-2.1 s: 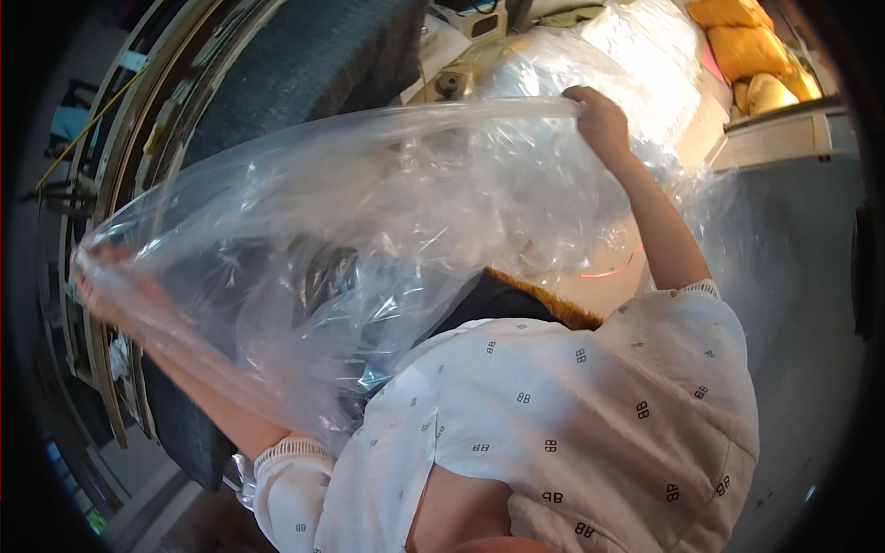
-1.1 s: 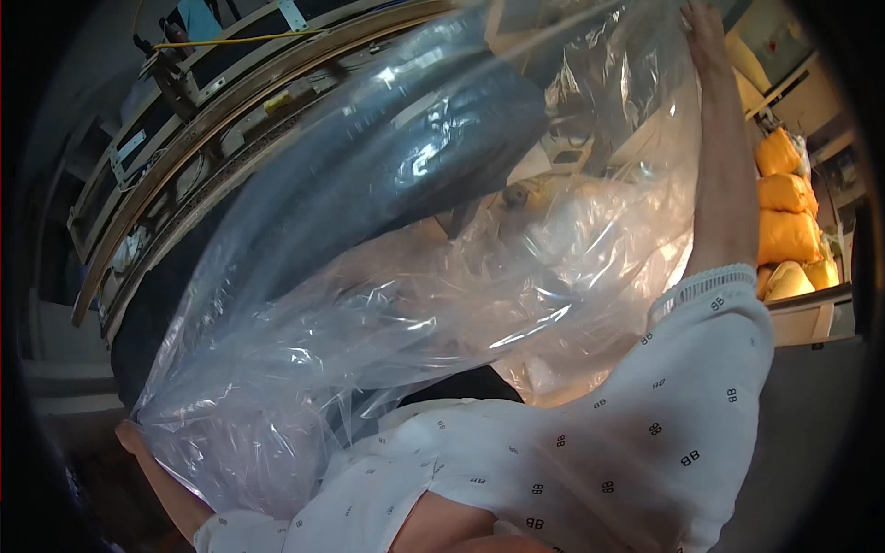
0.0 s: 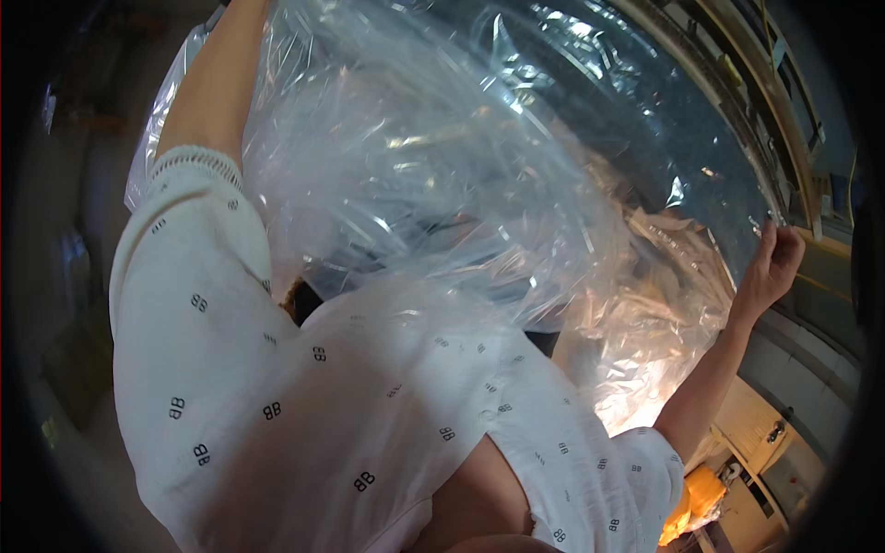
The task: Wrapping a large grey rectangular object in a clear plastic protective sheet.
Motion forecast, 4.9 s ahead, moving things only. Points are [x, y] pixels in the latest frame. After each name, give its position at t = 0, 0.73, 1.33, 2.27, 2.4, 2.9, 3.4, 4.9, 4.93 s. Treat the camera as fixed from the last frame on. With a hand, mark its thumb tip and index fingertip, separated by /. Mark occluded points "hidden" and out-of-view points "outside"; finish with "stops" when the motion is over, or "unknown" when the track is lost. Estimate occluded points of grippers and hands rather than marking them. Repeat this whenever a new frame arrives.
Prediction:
large clear plastic sheet: [463, 187] [511, 122] [469, 124] [469, 144] [463, 136] [428, 115] [489, 172] [554, 205] [565, 202]
right hand: [770, 232]/[772, 232] [768, 403]/[788, 324] [693, 295]/[691, 282] [497, 173]/[494, 141] [471, 167]/[467, 130] [480, 217]/[492, 217] [631, 355]/[657, 298] [734, 323]/[765, 322] [728, 322]/[759, 322]

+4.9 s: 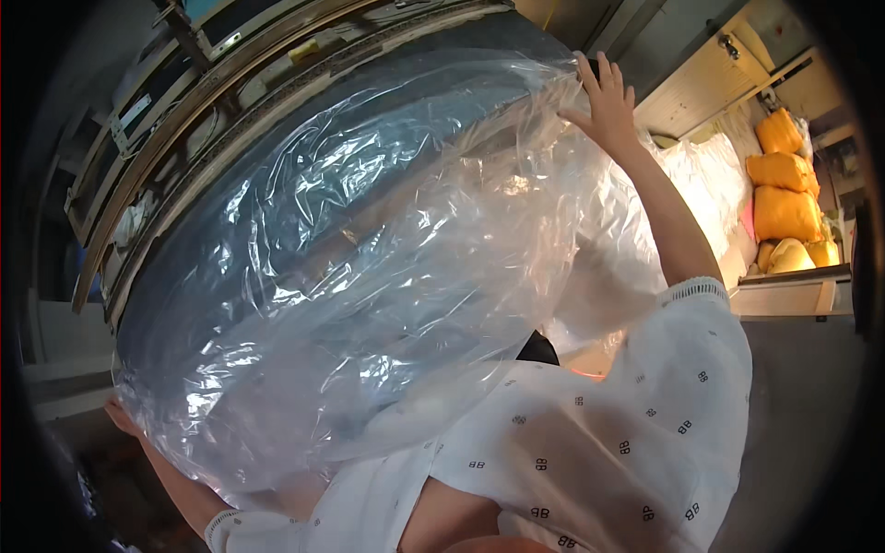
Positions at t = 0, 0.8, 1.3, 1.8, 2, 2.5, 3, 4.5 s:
large clear plastic sheet: [373, 270] [381, 280] [378, 300] [365, 301] [323, 291] [303, 266] [299, 258] [397, 246]
left hand: [115, 393]/[111, 393] [124, 394]/[121, 395] [108, 412]/[106, 412] [135, 461]/[130, 451] [99, 411]/[98, 400] [111, 313]/[111, 314] [109, 302]/[113, 306] [159, 208]/[160, 213]
right hand: [557, 106]/[562, 66] [503, 70]/[502, 58] [510, 97]/[515, 99] [503, 46]/[502, 40] outside outside outside [532, 65]/[523, 67]

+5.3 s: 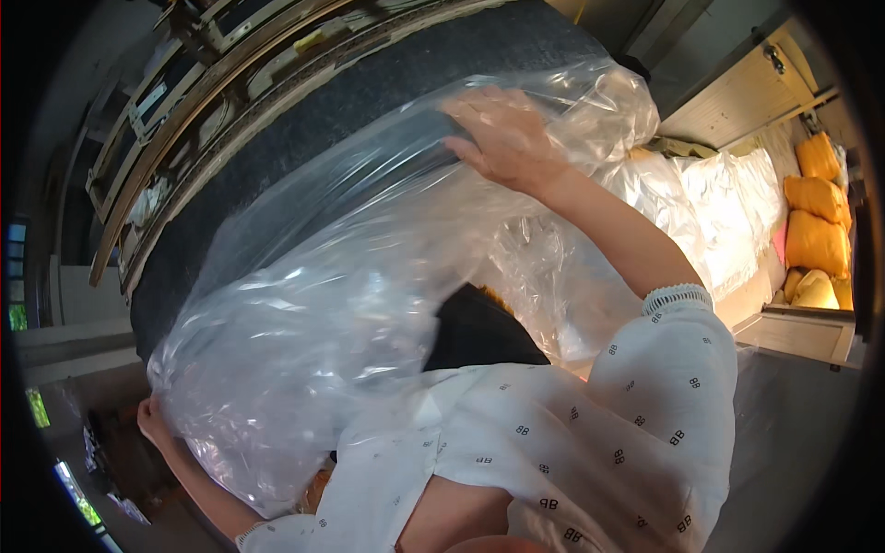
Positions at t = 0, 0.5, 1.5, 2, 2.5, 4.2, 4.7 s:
large clear plastic sheet: [366, 270] [359, 294] [355, 286] [346, 309] [346, 304] [418, 262] [371, 247]
left hand: [152, 397]/[154, 403] [145, 330]/[147, 334] [144, 308]/[142, 307] [130, 298]/[127, 303] [139, 291]/[141, 292] [133, 321]/[134, 326] [136, 327]/[136, 332]
right hand: [458, 147]/[449, 104] [783, 132]/[781, 131] outside [431, 299]/[444, 277] [751, 173]/[748, 142] [760, 97]/[768, 74] [539, 39]/[552, 14]

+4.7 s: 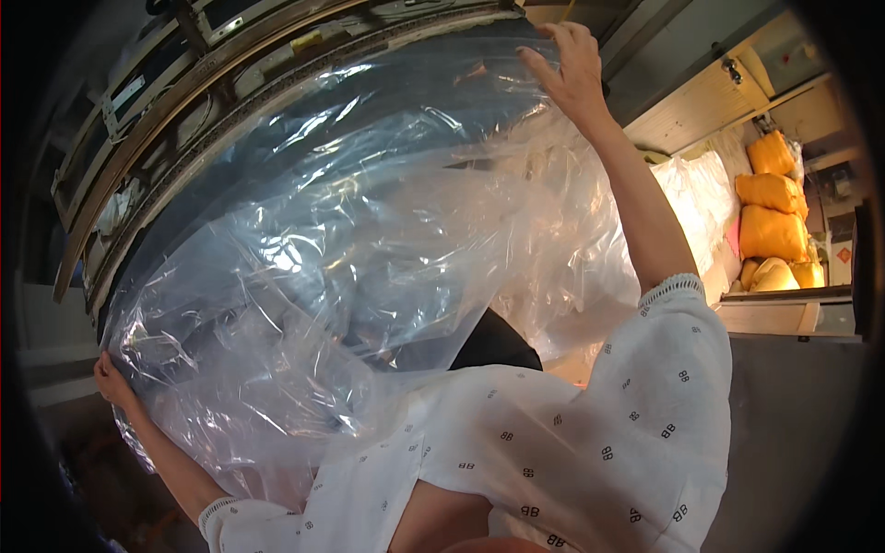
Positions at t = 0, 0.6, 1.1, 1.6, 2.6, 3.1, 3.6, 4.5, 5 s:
large clear plastic sheet: [359, 256] [361, 274] [344, 296] [324, 275] [336, 233] [333, 277] [386, 251] [318, 296] [332, 288]
left hand: [103, 355]/[102, 361] [98, 367]/[96, 368] [106, 431]/[104, 424] [95, 327]/[97, 325] [85, 317]/[90, 315] [70, 399]/[65, 400] [422, 76]/[406, 73] [97, 390]/[98, 391] [107, 354]/[107, 355]
right hand: [529, 55]/[542, 33] [509, 88]/[514, 91] [486, 46]/[486, 43] [495, 9]/[494, 7] outside/[513, 3] [553, 37]/[546, 50] [504, 59]/[500, 52] [508, 90]/[512, 81] [451, 179]/[425, 158]

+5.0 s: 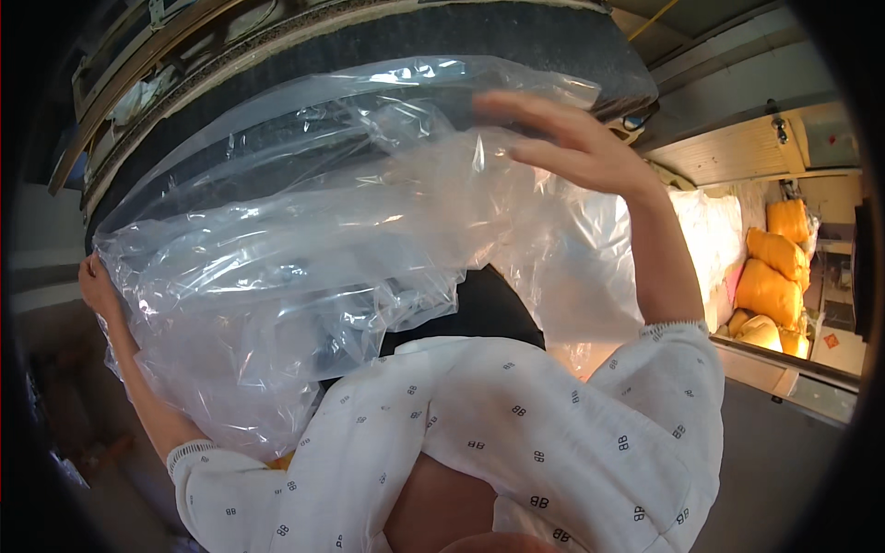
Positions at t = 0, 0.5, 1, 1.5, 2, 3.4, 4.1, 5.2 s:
large clear plastic sheet: [346, 228] [341, 249] [330, 227] [388, 236] [423, 284] [409, 223] [374, 232] [338, 250]
left hand: [94, 256]/[93, 258] [94, 246]/[91, 249] [100, 244]/[92, 243] [101, 236]/[99, 237] [105, 230]/[106, 232] [98, 248]/[98, 249] [98, 247]/[98, 247] [96, 395]/[93, 388]
right hand: [538, 137]/[511, 110] [592, 85]/[593, 79] [516, 221]/[514, 190] [601, 243]/[605, 214] unknown

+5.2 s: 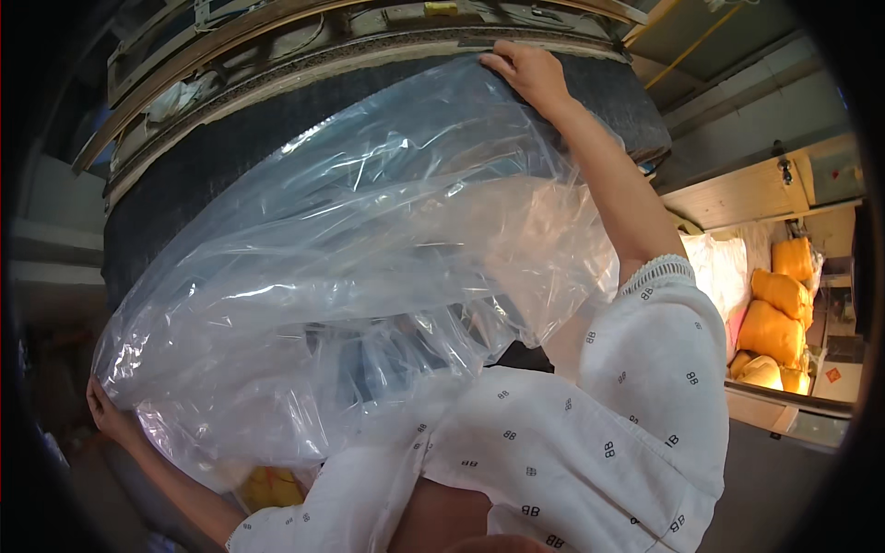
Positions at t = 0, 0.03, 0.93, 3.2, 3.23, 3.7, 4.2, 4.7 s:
large clear plastic sheet: [366, 276] [366, 277] [364, 290] [302, 304] [306, 296] [307, 276] [159, 390] [240, 481]
left hand: [94, 382]/[91, 374] [94, 384]/[92, 376] [153, 414]/[153, 407] [168, 393]/[166, 396] [180, 387]/[179, 389] [260, 391]/[257, 401] [240, 459]/[248, 474] outside
right hand: [485, 62]/[504, 65] [486, 63]/[503, 65] [467, 46]/[466, 45] [586, 273]/[578, 209] [571, 287]/[562, 228] [444, 290]/[413, 265] [194, 431]/[175, 419] [254, 132]/[231, 131]

